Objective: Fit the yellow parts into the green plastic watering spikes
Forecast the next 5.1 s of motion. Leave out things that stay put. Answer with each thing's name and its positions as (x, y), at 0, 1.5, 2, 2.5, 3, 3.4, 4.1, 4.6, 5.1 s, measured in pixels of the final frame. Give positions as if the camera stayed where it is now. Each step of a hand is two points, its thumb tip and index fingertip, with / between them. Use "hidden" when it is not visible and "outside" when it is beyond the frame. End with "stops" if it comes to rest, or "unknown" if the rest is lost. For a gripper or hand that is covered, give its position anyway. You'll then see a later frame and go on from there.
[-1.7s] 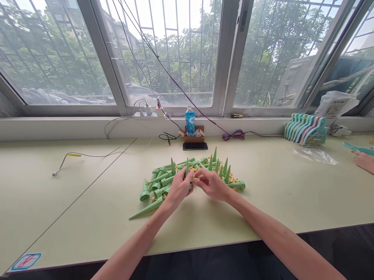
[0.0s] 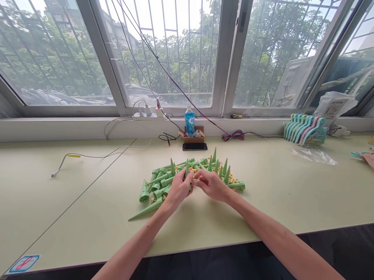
green plastic watering spike: (187, 170) (187, 170) (187, 171) (188, 171) (188, 171) (188, 171) (189, 171) (189, 170) (195, 182)
left hand: (197, 171)/(193, 179) (196, 171)/(193, 178) (197, 172)/(193, 178) (198, 173)/(193, 179) (198, 172)/(194, 179) (199, 172)/(193, 179) (198, 172)/(193, 181) (197, 172)/(192, 180) (201, 181)/(199, 186)
right hand: (195, 183)/(197, 183) (195, 182)/(197, 183) (195, 182)/(197, 185) (195, 181)/(197, 186) (195, 182)/(200, 188) (195, 182)/(201, 189) (194, 183)/(197, 190) (194, 181)/(196, 188) (197, 175)/(198, 176)

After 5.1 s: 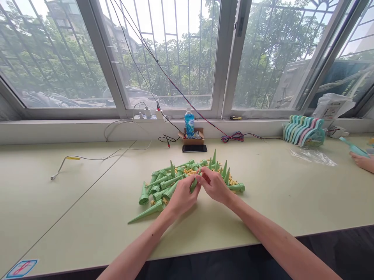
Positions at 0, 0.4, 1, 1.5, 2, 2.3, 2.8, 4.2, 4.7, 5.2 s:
green plastic watering spike: (195, 184) (195, 183) (206, 162) (215, 145) (219, 146) (217, 145) (211, 141) hidden (211, 148) (211, 148)
left hand: (200, 183)/(198, 189) (198, 186)/(200, 187) (194, 191)/(198, 191) (203, 187)/(201, 187) (204, 188)/(202, 192) (204, 189)/(203, 192) (204, 190)/(203, 193) (206, 196)/(204, 200) (204, 201)/(205, 205) (205, 200)/(204, 205)
right hand: (197, 177)/(198, 178) (199, 176)/(199, 178) (191, 181)/(191, 187) (216, 134)/(215, 141) (225, 138)/(223, 143) (222, 137)/(221, 144) (213, 131)/(213, 137) (203, 141)/(203, 142) (201, 171)/(194, 169) (201, 173)/(195, 168)

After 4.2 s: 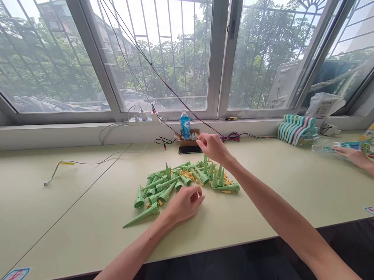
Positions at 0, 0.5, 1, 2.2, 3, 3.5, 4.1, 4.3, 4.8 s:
green plastic watering spike: (202, 175) hidden hidden (185, 175) (175, 170) (176, 166) (179, 166) stops
left hand: (203, 197)/(200, 201) (201, 202)/(202, 206) (201, 201)/(201, 206) (187, 177)/(189, 175) (186, 170)/(180, 182) (184, 170)/(181, 179) (186, 170)/(184, 177) stops
right hand: (198, 142)/(198, 144) (197, 172)/(191, 170) (197, 175)/(191, 169) (191, 170)/(192, 171) (184, 181)/(185, 177) (193, 171)/(190, 174) (193, 180)/(185, 177) (193, 180)/(186, 179) (193, 179)/(188, 179)

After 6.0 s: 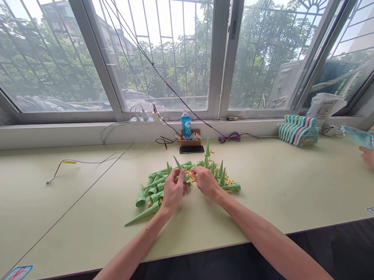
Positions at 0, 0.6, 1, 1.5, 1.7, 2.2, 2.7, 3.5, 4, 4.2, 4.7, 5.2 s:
green plastic watering spike: (179, 166) (176, 166) (177, 166) (181, 167) (183, 168) (183, 167) (183, 167) (185, 168) (188, 169) (188, 169) (189, 169) (186, 168)
left hand: (187, 169)/(186, 174) (183, 168)/(182, 174) (185, 169)/(183, 176) (188, 172)/(186, 177) (189, 172)/(187, 178) (189, 172)/(188, 177) stops
right hand: (194, 174)/(190, 175) (196, 179)/(194, 180) (200, 186)/(198, 188) (195, 178)/(193, 181) (195, 176)/(192, 180) (194, 174)/(189, 175) (193, 175)/(189, 177) (193, 174)/(188, 176) (195, 174)/(192, 178) stops

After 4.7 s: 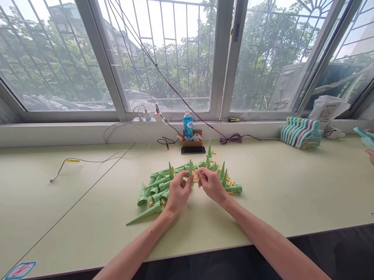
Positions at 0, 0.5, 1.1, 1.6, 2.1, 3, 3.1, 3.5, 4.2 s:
green plastic watering spike: (191, 170) (188, 169) (192, 171) (193, 171) (193, 176) (193, 177) (193, 176) (194, 170) (195, 177)
right hand: (197, 172)/(196, 179) (196, 173)/(195, 177) (198, 172)/(204, 182) (200, 168)/(202, 177) (198, 171)/(200, 178) (198, 171)/(204, 182) (198, 171)/(202, 181) stops

